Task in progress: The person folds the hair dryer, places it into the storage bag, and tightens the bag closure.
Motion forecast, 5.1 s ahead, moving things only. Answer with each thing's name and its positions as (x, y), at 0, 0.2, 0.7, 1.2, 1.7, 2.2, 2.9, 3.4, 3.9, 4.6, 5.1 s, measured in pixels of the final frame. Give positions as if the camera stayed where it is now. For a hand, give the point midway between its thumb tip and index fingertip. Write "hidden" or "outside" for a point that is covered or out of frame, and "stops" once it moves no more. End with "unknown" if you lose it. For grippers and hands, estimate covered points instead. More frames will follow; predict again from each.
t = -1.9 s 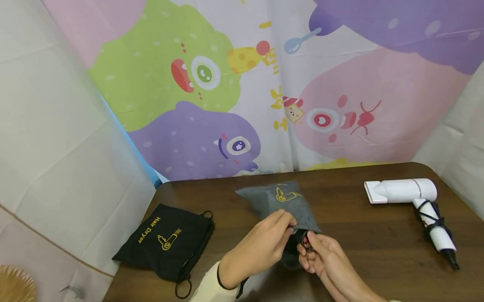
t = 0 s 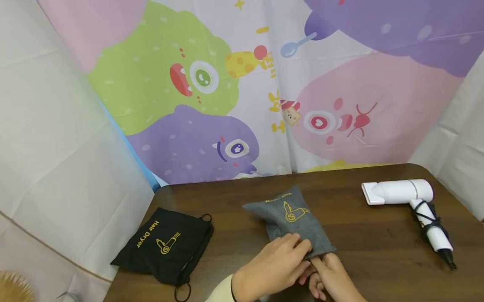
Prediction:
gray drawstring bag: (291, 220) (294, 225) (298, 232) (302, 232) (304, 232) (305, 226) (305, 224) (304, 224) (297, 227) (314, 239) (314, 239)
left hand: (302, 253) (294, 259) (282, 261) (273, 262) (269, 264) (252, 253) (232, 254) (220, 261) (212, 271) (230, 269) (256, 253)
right hand: (298, 256) (305, 260) (329, 254) (326, 252) (335, 276) (359, 256) (386, 242) (401, 240) (409, 245) (397, 248) (426, 233)

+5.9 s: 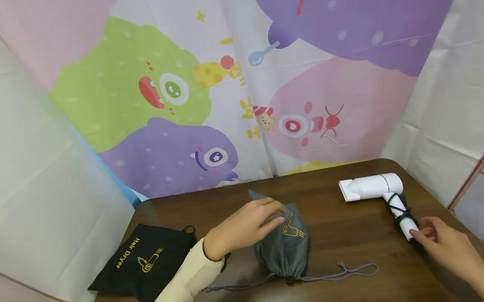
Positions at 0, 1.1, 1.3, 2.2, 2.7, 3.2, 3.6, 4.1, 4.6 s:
white hair dryer: (383, 191) (383, 191) (383, 191) (384, 194) (387, 194) (375, 183) (365, 177) (348, 174) hidden
left hand: (281, 215) (334, 195) (339, 192) (349, 195) (352, 194) (342, 185) (331, 176) (313, 171) unknown
right hand: (406, 219) (405, 233) (407, 234) (408, 234) (408, 242) (399, 229) (388, 225) (377, 225) unknown

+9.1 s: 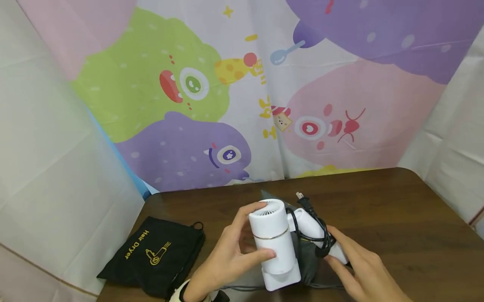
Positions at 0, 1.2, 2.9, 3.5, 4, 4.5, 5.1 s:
white hair dryer: (283, 236) (288, 238) (297, 243) (296, 244) (290, 249) (283, 259) (275, 269)
left hand: (266, 223) (267, 226) (274, 230) (258, 227) (197, 248) (182, 262) (175, 252)
right hand: (318, 237) (320, 242) (320, 251) (318, 239) (312, 242) (303, 250) (294, 259)

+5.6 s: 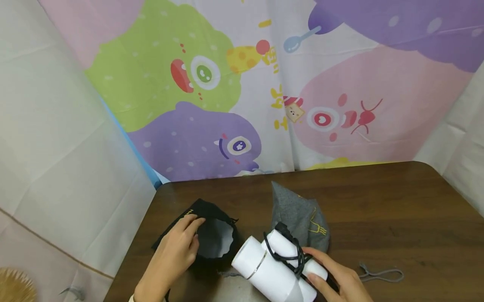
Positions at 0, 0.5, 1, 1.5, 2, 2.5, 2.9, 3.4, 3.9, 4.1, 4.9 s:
white hair dryer: (278, 266) (275, 267) (257, 273) (256, 268) (261, 256) (263, 271) (265, 269) (258, 270) (261, 258) (261, 260) (259, 265)
black drawstring bag: (202, 237) (231, 232) (237, 231) (242, 230) (230, 219) (216, 227) (212, 228) (207, 223) (225, 223) (224, 222) (226, 232)
left hand: (201, 223) (216, 222) (223, 229) (224, 234) (220, 234) (234, 240) (237, 239) (234, 236) (234, 235) (236, 235) (244, 245)
right hand: (299, 254) (297, 255) (288, 255) (284, 248) (286, 239) (281, 252) (284, 251) (285, 273) (287, 254) (285, 260) (272, 254)

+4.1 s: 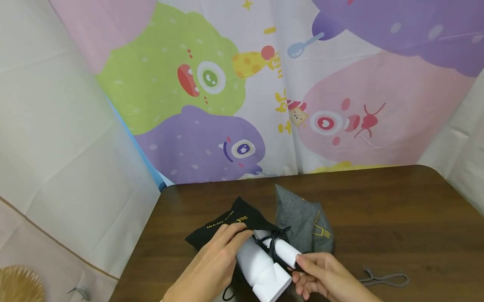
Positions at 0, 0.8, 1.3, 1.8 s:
white hair dryer: (266, 262) (264, 266) (257, 263) (252, 257)
left hand: (241, 236) (249, 247) (251, 244) (247, 244)
right hand: (290, 261) (276, 256) (263, 255) (253, 251)

